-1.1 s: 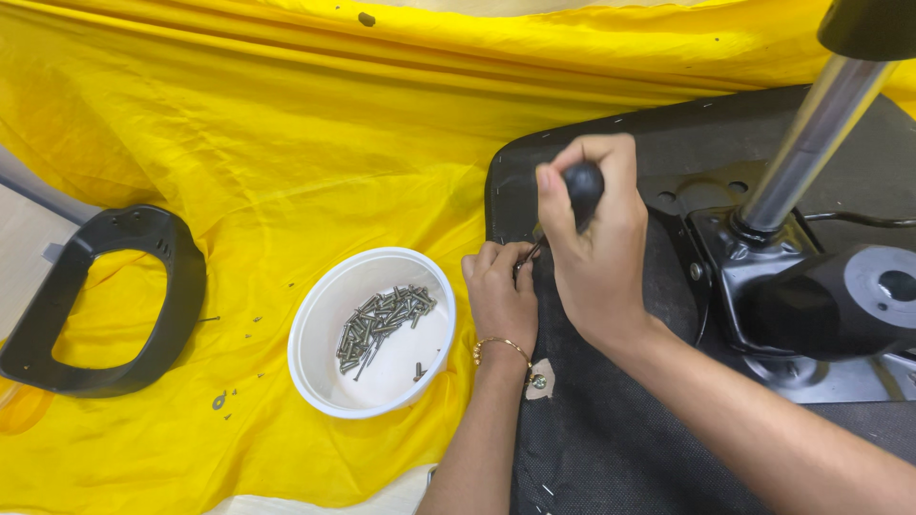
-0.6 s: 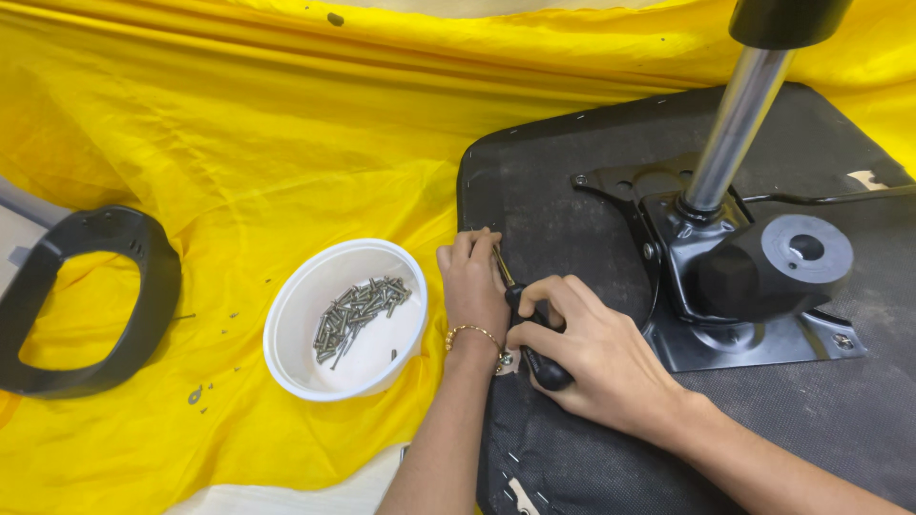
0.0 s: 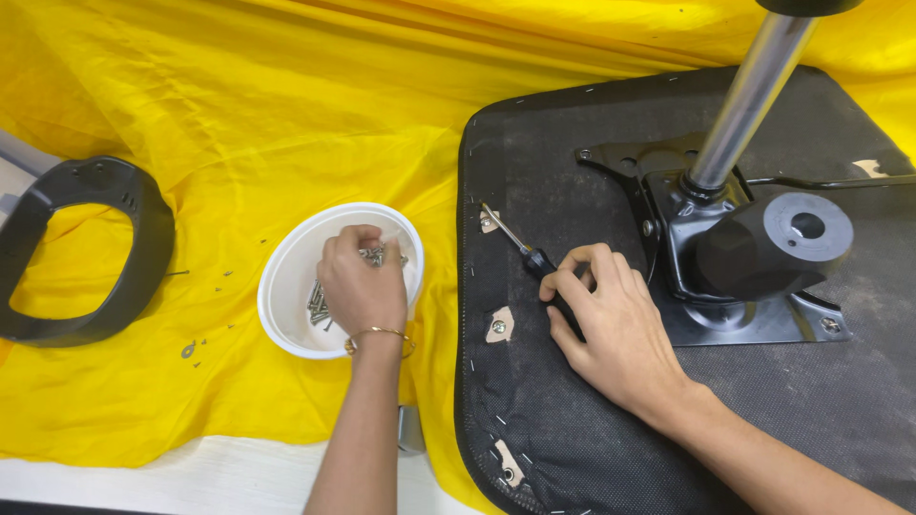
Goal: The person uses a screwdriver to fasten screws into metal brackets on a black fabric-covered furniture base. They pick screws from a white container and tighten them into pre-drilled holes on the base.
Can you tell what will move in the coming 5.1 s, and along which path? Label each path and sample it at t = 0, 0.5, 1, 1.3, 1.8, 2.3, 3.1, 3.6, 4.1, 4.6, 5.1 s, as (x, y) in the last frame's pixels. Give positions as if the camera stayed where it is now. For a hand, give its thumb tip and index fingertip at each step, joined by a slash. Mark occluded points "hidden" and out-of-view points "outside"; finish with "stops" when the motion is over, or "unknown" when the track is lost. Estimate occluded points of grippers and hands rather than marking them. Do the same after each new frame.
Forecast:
black-handled screwdriver: (540, 265) (567, 257) (575, 257) (564, 267) (563, 258) (556, 256) (557, 262) (566, 270) (572, 267) (573, 264) (608, 269)
small metal screw: hidden hidden (371, 294) hidden hidden hidden hidden hidden (515, 465) (513, 474) (518, 491)
left hand: (392, 245)/(377, 238) (380, 301)/(375, 302) (405, 292)/(403, 289) (508, 431)/(509, 420) (524, 421)/(514, 414) (509, 444)/(502, 436) (492, 454)/(495, 445) (508, 463)/(514, 447) (526, 484)/(521, 461) (513, 471)/(510, 469) (523, 506)/(507, 474)
right hand: (551, 318)/(552, 296) (570, 300)/(569, 287) (582, 314)/(573, 297) (569, 330)/(563, 299) (564, 343)/(555, 313) (556, 336)/(547, 311) (547, 352)/(553, 327) (607, 346)/(580, 321) (593, 335)/(590, 313) (597, 328)/(593, 303) (610, 221)/(618, 175)

